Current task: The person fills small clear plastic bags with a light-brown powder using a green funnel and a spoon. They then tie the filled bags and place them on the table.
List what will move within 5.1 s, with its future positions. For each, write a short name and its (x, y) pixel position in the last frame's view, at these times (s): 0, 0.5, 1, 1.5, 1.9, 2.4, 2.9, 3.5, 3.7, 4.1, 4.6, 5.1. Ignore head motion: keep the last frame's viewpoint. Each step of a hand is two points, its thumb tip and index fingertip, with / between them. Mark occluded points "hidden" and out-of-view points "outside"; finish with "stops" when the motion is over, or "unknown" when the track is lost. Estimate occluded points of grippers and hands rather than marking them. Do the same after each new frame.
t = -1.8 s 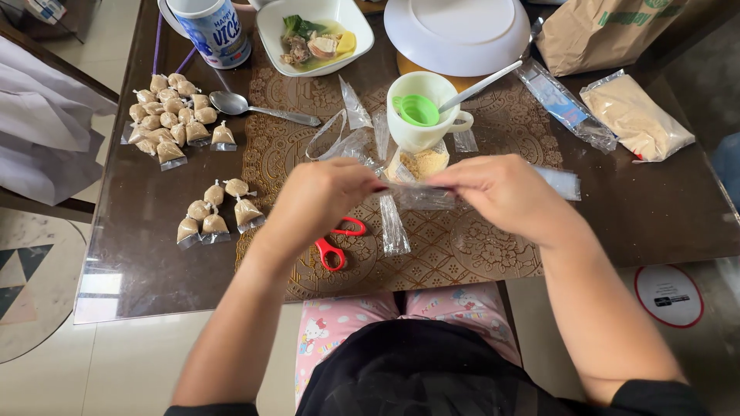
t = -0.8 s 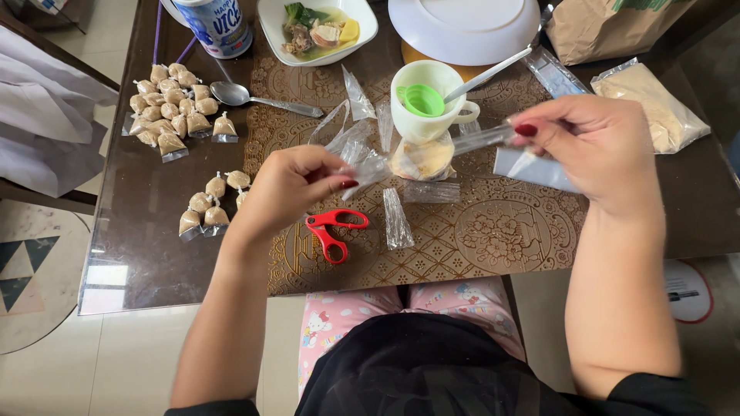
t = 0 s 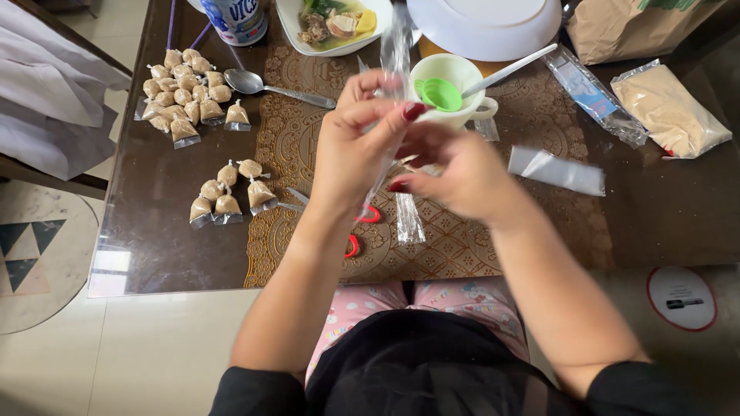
long clear plastic bag: (391, 127) (388, 125) (379, 131) (384, 144) (404, 152) (421, 157) (388, 187) (400, 196) (399, 200) (402, 199) (401, 206) (388, 228)
green plastic funnel: (439, 95) (439, 95) (439, 95) (439, 95) (439, 95) (439, 95) (439, 95) (442, 70) (465, 46) (461, 63) (434, 93) (402, 126)
metal spoon: (499, 74) (499, 74) (499, 74) (499, 74) (499, 74) (499, 74) (499, 74) (499, 74) (499, 74) (499, 74) (491, 78) (486, 80)
left hand: (410, 112)/(414, 110) (350, 73)/(367, 72) (317, 74)/(326, 70) (324, 62)/(326, 82) (380, 80)/(391, 93) (387, 95)/(410, 81) (379, 115)/(371, 121) (412, 121)/(398, 126) (426, 128)/(403, 131) (432, 130)/(407, 130) (436, 133)/(412, 126) (395, 159)/(404, 146)
right hand: (401, 174)/(391, 139) (412, 165)/(398, 172) (431, 174)/(423, 169) (432, 203)/(431, 201) (423, 179)/(415, 170) (431, 182)/(417, 176) (475, 151)/(476, 133) (467, 66)/(470, 62) (512, 54)/(511, 49) (494, 75)/(498, 68) (460, 108)/(463, 98) (498, 62)/(495, 57)

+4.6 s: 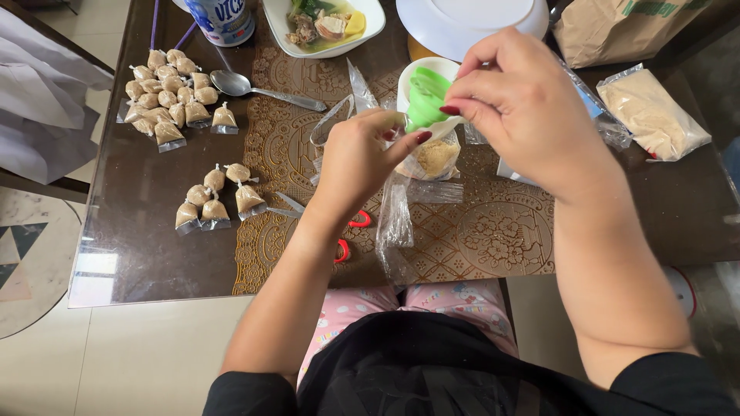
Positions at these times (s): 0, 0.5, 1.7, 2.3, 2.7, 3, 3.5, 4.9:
long clear plastic bag: (392, 210) (379, 232) (389, 257) (386, 258) (371, 251) (369, 251) (389, 252) (400, 254)
green plastic funnel: (427, 99) (392, 131) (401, 142) (404, 145) (396, 141) (395, 141) (402, 137) (395, 134)
metal spoon: (480, 81) (474, 83) (463, 152) (496, 145) (509, 141) (523, 137) (467, 93) (477, 154)
left hand: (426, 137)/(402, 130) (386, 163)/(394, 150) (403, 177)/(416, 173) (401, 175)/(408, 169) (382, 167)/(386, 154) (381, 167)/(385, 150) (392, 166)/(397, 155) (394, 168)/(407, 164)
right hand: (451, 113)/(455, 103) (487, 66)/(484, 60) (469, 143)/(469, 137) (527, 128)/(521, 129) (552, 123)/(546, 124) (570, 121)/(562, 120) (488, 63)/(485, 58) (489, 153)/(484, 149)

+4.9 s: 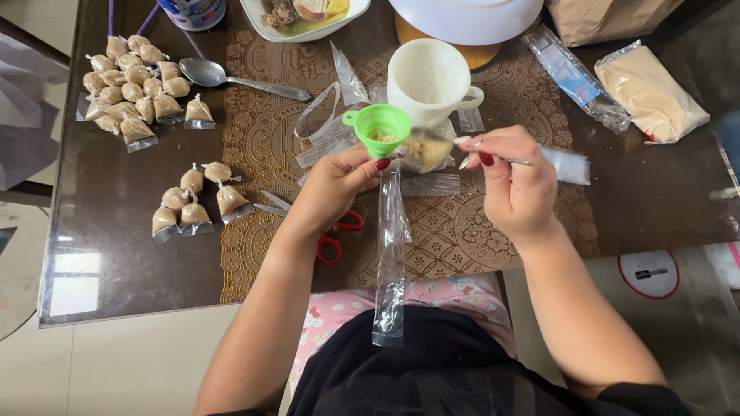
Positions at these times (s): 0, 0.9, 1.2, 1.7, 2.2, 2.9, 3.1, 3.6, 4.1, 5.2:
long clear plastic bag: (391, 254) (390, 259) (379, 258) (375, 259) (373, 255) (387, 253) (387, 251) (384, 247) (386, 244) (382, 251)
metal spoon: (468, 149) (491, 133) (501, 130) (494, 126) (529, 119) (466, 161) (501, 142) (531, 80) (472, 123) (499, 53)
left hand: (381, 164)/(395, 159) (387, 171)/(398, 158) (379, 166)/(385, 159) (376, 165)/(382, 160) (375, 164)/(381, 155) (382, 162)/(389, 154) (380, 161)/(388, 156) (372, 158)/(379, 149) (372, 158)/(378, 152) (380, 161)/(387, 148)
right hand: (482, 149)/(476, 145) (519, 114)/(515, 116) (540, 113)/(535, 113) (521, 99)/(519, 105) (580, 102)/(573, 101) (489, 170)/(492, 155) (539, 148)/(549, 129) (571, 99)/(574, 89) (497, 135)/(487, 120) (485, 94)/(490, 42)

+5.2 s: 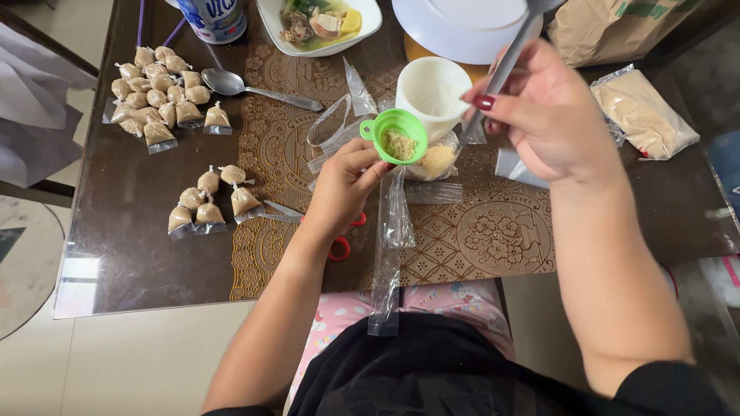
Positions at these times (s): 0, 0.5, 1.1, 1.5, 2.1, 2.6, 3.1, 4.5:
long clear plastic bag: (388, 252) (401, 242) (395, 240) (394, 241) (395, 235) (389, 239) (393, 244) (392, 250)
green plastic funnel: (399, 138) (405, 129) (412, 124) (407, 139) (397, 115) (403, 133) (402, 145) (406, 153)
metal spoon: (504, 67) (452, 79) (449, 62) (472, 78) (456, 33) (460, 56) (451, 70) (453, 92)
left hand: (389, 166)/(396, 154) (398, 163)/(401, 152) (405, 164)/(409, 150) (399, 171)/(407, 151) (394, 158)/(404, 134) (396, 167)/(402, 151) (398, 175)/(403, 164) (397, 182)/(402, 169)
right hand: (490, 104)/(496, 58) (423, 115)/(422, 107) (430, 97)/(425, 90) (450, 99)/(447, 93) (422, 54)/(419, 53) (436, 77)/(440, 78) (430, 93)/(426, 90) (433, 107)/(435, 107)

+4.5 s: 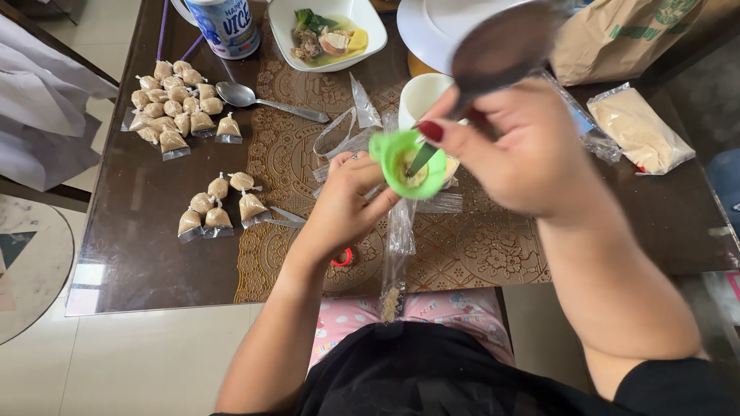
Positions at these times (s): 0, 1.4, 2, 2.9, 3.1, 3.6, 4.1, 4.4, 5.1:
green plastic funnel: (413, 164) (414, 162) (407, 145) (412, 161) (411, 160) (407, 155) (399, 148) (402, 144) (416, 158)
metal spoon: (459, 107) (444, 131) (466, 72) (437, 129) (431, 122) (457, 101) (467, 67) (468, 58) (508, 85)
right hand: (441, 121)/(442, 121) (436, 141)/(436, 130) (443, 101)/(440, 101) (426, 138)/(426, 132) (417, 146)/(414, 136) (418, 135)/(417, 129) (436, 92)/(432, 104) (432, 94)/(428, 93) (470, 96)/(475, 100)

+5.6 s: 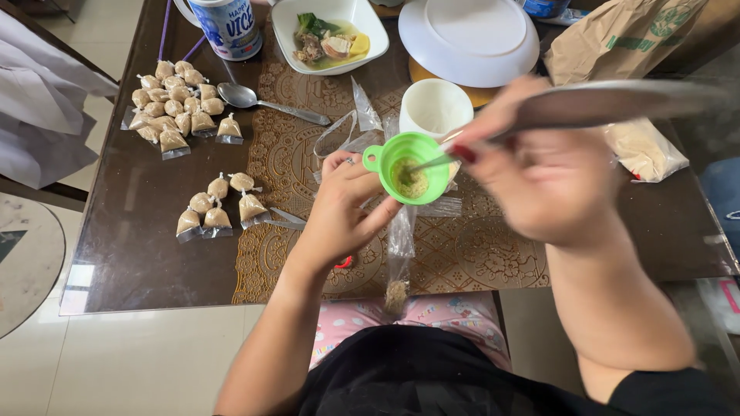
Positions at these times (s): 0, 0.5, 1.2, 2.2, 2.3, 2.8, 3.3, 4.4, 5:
green plastic funnel: (413, 169) (414, 173) (410, 174) (416, 191) (418, 192) (414, 191) (413, 191) (419, 195) (432, 180)
metal spoon: (503, 133) (450, 144) (427, 151) (481, 143) (433, 169) (450, 171) (467, 168) (441, 169) (504, 135)
left hand: (400, 201)/(404, 184) (401, 203)/(405, 188) (403, 211)/(408, 194) (405, 219)/(409, 206) (406, 223)/(412, 206) (404, 220)/(408, 207) (403, 220)/(406, 207) (407, 223)/(409, 210) (414, 209)/(415, 192)
right hand: (456, 152)/(458, 150) (441, 157)/(440, 153) (412, 172)/(410, 163) (449, 165)/(446, 159) (425, 184)/(424, 167) (434, 182)/(434, 169) (445, 182)/(442, 173) (437, 184)/(433, 172) (478, 148)/(478, 146)

